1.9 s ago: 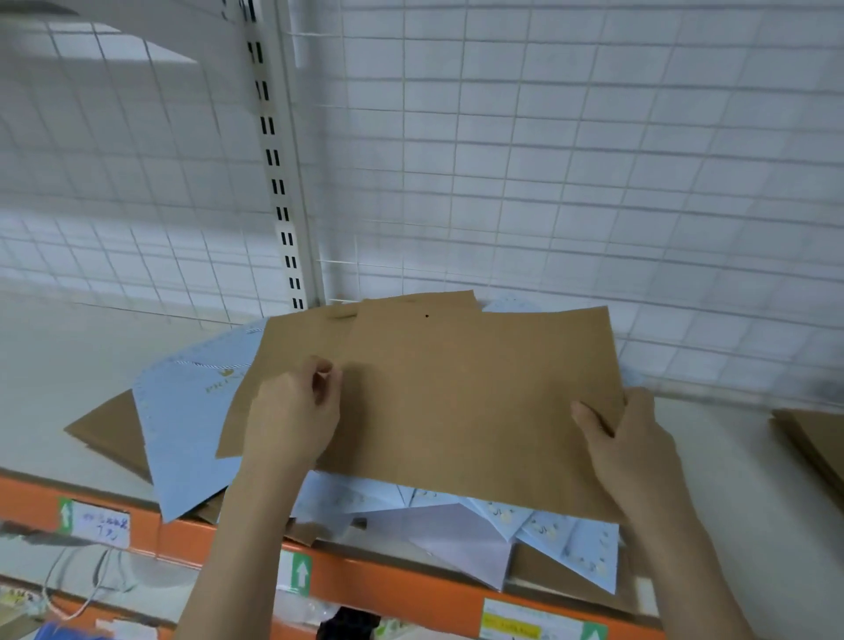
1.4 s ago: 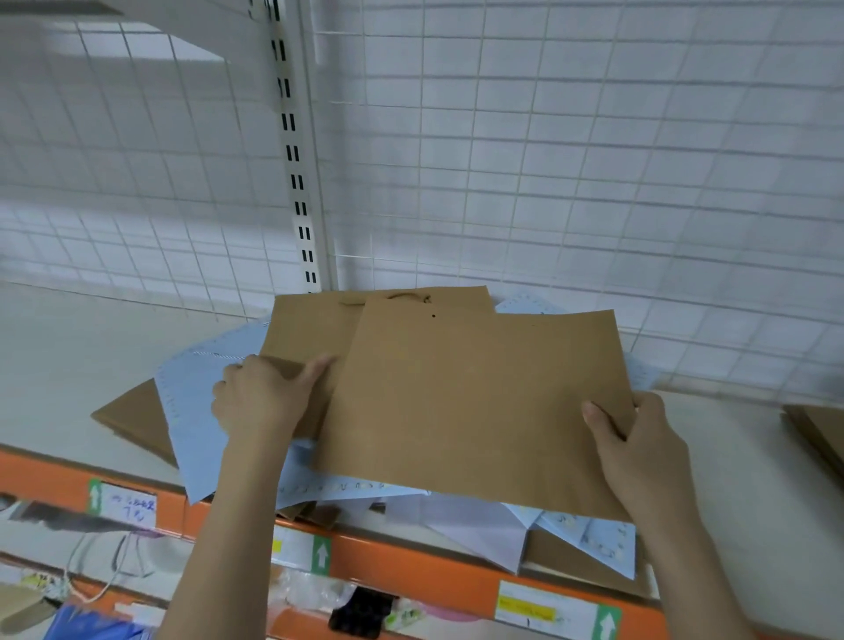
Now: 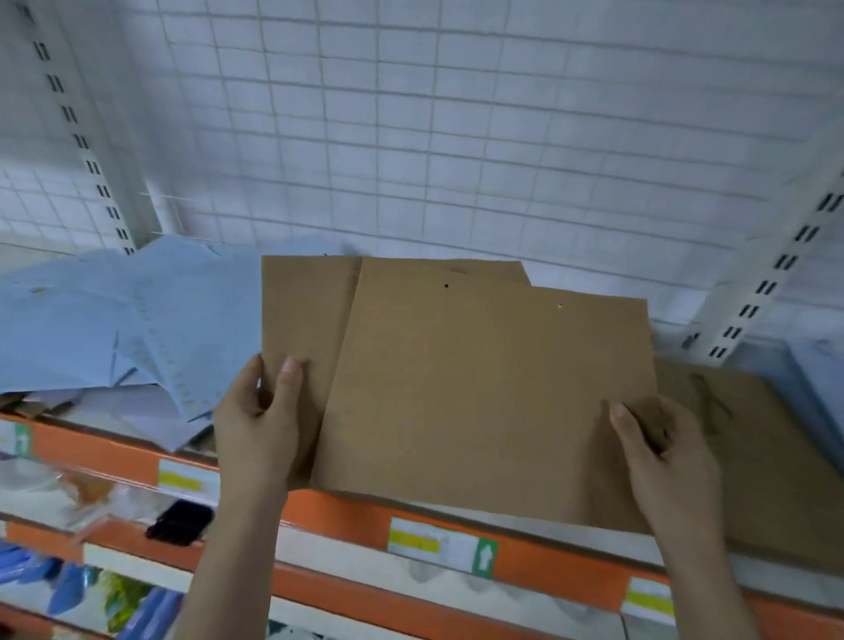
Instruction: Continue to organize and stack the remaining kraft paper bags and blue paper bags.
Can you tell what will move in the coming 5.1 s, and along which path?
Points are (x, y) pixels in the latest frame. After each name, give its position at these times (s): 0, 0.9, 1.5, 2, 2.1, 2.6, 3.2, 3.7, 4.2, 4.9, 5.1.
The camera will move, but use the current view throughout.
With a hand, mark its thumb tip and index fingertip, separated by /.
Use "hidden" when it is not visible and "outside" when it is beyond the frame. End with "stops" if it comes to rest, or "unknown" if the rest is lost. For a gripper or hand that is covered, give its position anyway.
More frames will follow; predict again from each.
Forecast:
large kraft paper bag: (491, 396) (723, 470) (750, 474) (679, 430) (674, 431) (709, 435) stops
large kraft paper bag: (316, 356) (556, 368) (571, 391) hidden hidden hidden hidden hidden hidden hidden hidden
blue Prince paper bag: (211, 323) (211, 323) (211, 323) (211, 323) (211, 323) (211, 323) (211, 323) (205, 319) (119, 314) (247, 304) (382, 334)
blue Prince paper bag: hidden hidden hidden hidden hidden (280, 392) (280, 392) (280, 392) (295, 349) (427, 374) (554, 420)
left hand: (291, 355)/(296, 354) (535, 378)/(553, 400) (553, 413)/(559, 409) (517, 440)/(508, 428) (521, 439)/(515, 433) (416, 391)/(416, 397) (114, 294)/(122, 298) (208, 296)/(164, 275) (128, 303)/(84, 316) (220, 304)/(175, 336) (322, 328)/(282, 362)
right hand: (618, 403)/(635, 393) outside outside (804, 435)/(840, 434) (797, 442)/(830, 450) (603, 411)/(613, 401) (303, 371)/(308, 373) (322, 370)/(323, 373) (284, 347)/(311, 383) (460, 373)/(480, 375) (591, 422)/(604, 427)

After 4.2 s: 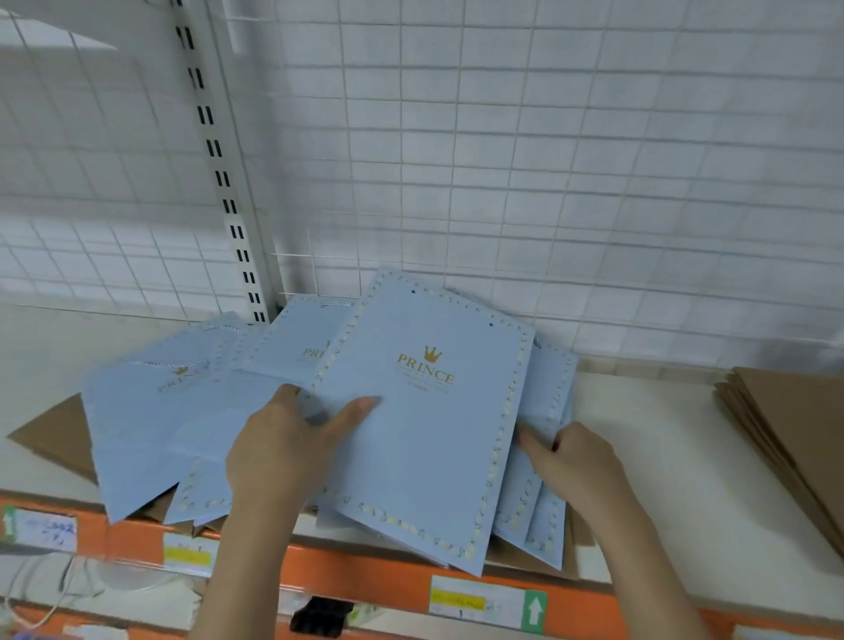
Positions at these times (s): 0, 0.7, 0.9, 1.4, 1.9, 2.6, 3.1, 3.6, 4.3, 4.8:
blue Prince paper bag: (415, 416) (635, 405) (835, 435) outside outside outside outside outside outside hidden
blue Prince paper bag: (530, 422) (756, 453) outside outside outside outside outside hidden hidden hidden
left hand: (373, 392)/(308, 408) (497, 389)/(464, 433) (622, 409)/(603, 456) outside outside outside outside outside outside (639, 584)/(628, 583)
right hand: (511, 419)/(551, 458) (809, 452)/(817, 450) outside outside outside outside outside outside outside outside/(827, 511)

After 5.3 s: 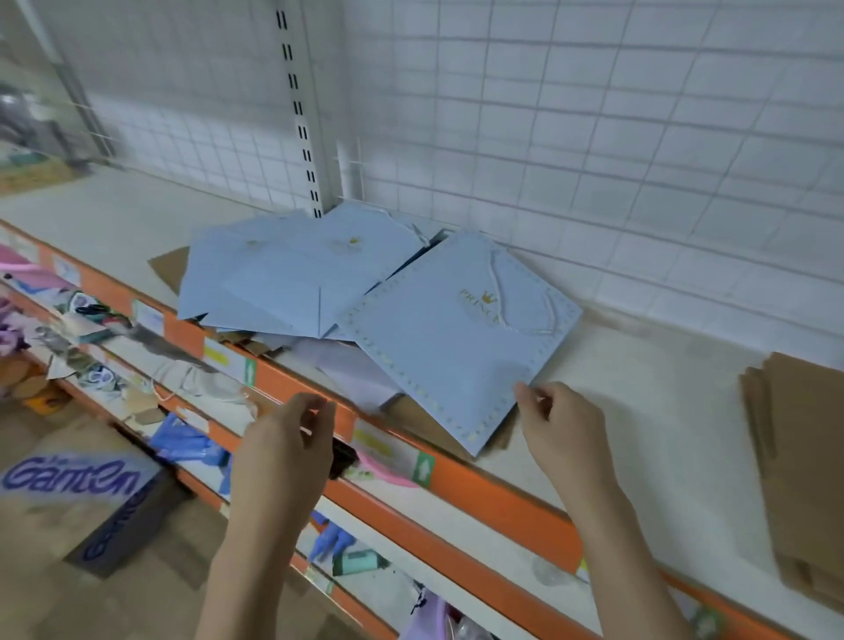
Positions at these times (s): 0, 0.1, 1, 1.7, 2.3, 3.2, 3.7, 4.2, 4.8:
blue Prince bag with rope handle: (462, 337) (461, 334) (496, 354) (467, 370) (501, 400) outside outside outside outside
blue Prince bag with folded bottom: (323, 271) (323, 271) (336, 275) (308, 274) (348, 293) (839, 509) outside outside outside
left hand: (327, 396)/(326, 394) (318, 363)/(317, 363) (339, 263)/(285, 248) (297, 275)/(248, 269) (314, 257)/(304, 255) (683, 429)/(654, 464) outside/(813, 475) outside outside
right hand: (519, 379)/(529, 403) (498, 356)/(522, 385) (515, 372)/(554, 354) (461, 381)/(505, 380) (484, 397)/(529, 383) outside outside outside outside

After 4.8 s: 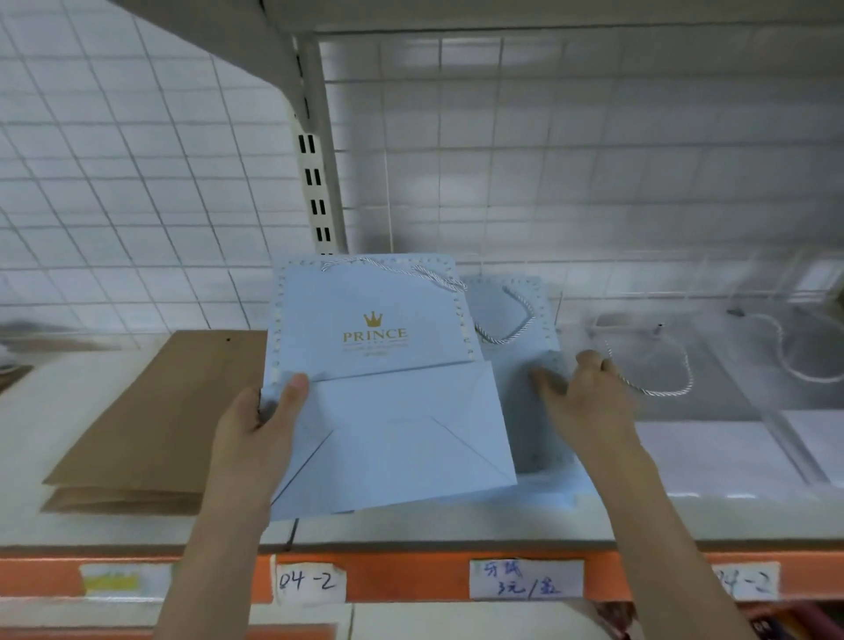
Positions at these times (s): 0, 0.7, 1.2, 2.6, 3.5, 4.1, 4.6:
blue Prince bag with folded bottom: (382, 383) (477, 388) (500, 355) stops
left hand: (302, 371)/(297, 408) (406, 385)/(391, 362) (82, 473)/(88, 475) outside outside outside outside
right hand: (541, 369)/(579, 368) (586, 432)/(590, 418) (301, 451)/(311, 448) outside outside outside outside

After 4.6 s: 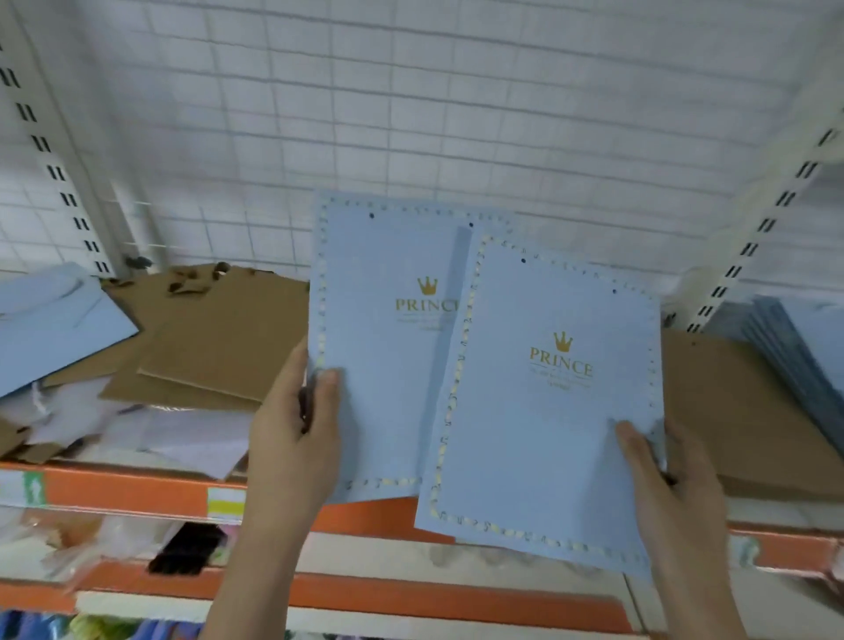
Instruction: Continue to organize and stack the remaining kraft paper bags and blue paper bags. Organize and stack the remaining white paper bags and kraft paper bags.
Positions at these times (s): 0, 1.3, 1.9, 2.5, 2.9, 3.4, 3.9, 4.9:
blue Prince paper bag: (547, 402) outside outside outside outside outside outside hidden
blue Prince paper bag: (385, 346) (825, 369) outside outside hidden hidden hidden hidden
left hand: (336, 368)/(345, 340) (791, 372)/(794, 387) outside outside/(828, 374) (843, 399)/(799, 378) outside (765, 456)/(756, 454) (55, 488)/(72, 486)
right hand: (630, 420)/(638, 407) outside outside outside outside outside outside (323, 396)/(323, 385)

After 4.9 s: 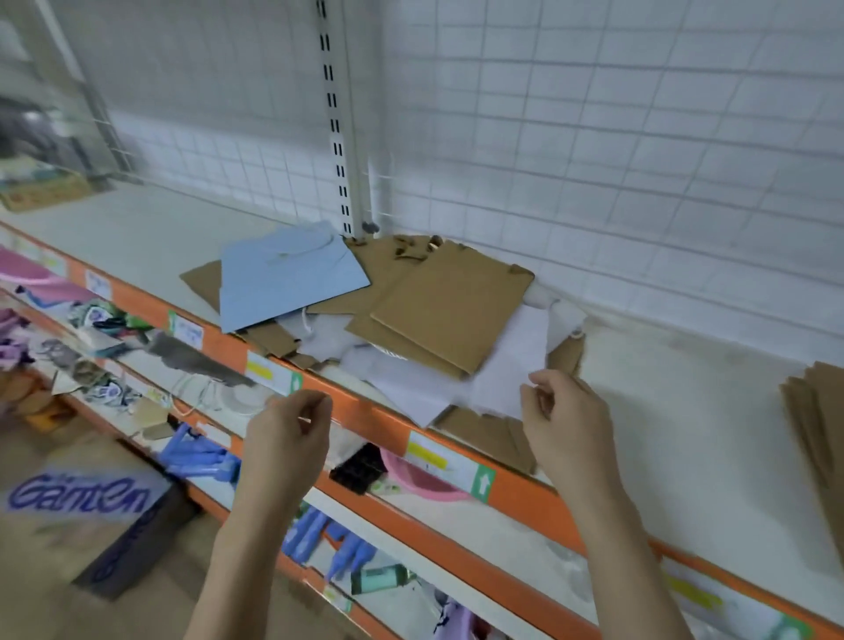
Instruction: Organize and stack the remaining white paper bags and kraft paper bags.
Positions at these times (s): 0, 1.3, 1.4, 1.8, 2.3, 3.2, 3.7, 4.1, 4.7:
small kraft bag with handles: (452, 303) (494, 361) (491, 359) (516, 298) (653, 329) (695, 438) hidden hidden hidden
small kraft bag with handles: (389, 337) (410, 318) (403, 313) (394, 283) (478, 272) (589, 365) (696, 438) (709, 435) (697, 421)
left hand: (324, 394)/(331, 397) (407, 326)/(379, 306) (400, 317)/(376, 304) (373, 278)/(369, 262) (448, 268)/(443, 251) (561, 362)/(537, 345) (653, 421)/(621, 376) (671, 424)/(646, 399) (568, 351)/(560, 337)
right hand: (530, 383)/(529, 372) (490, 367)/(537, 379) (487, 365)/(534, 378) (514, 301)/(561, 310) (668, 339)/(718, 352) (751, 460)/(780, 469) (808, 497)/(808, 467) (734, 492)/(780, 466) (647, 400)/(670, 383)

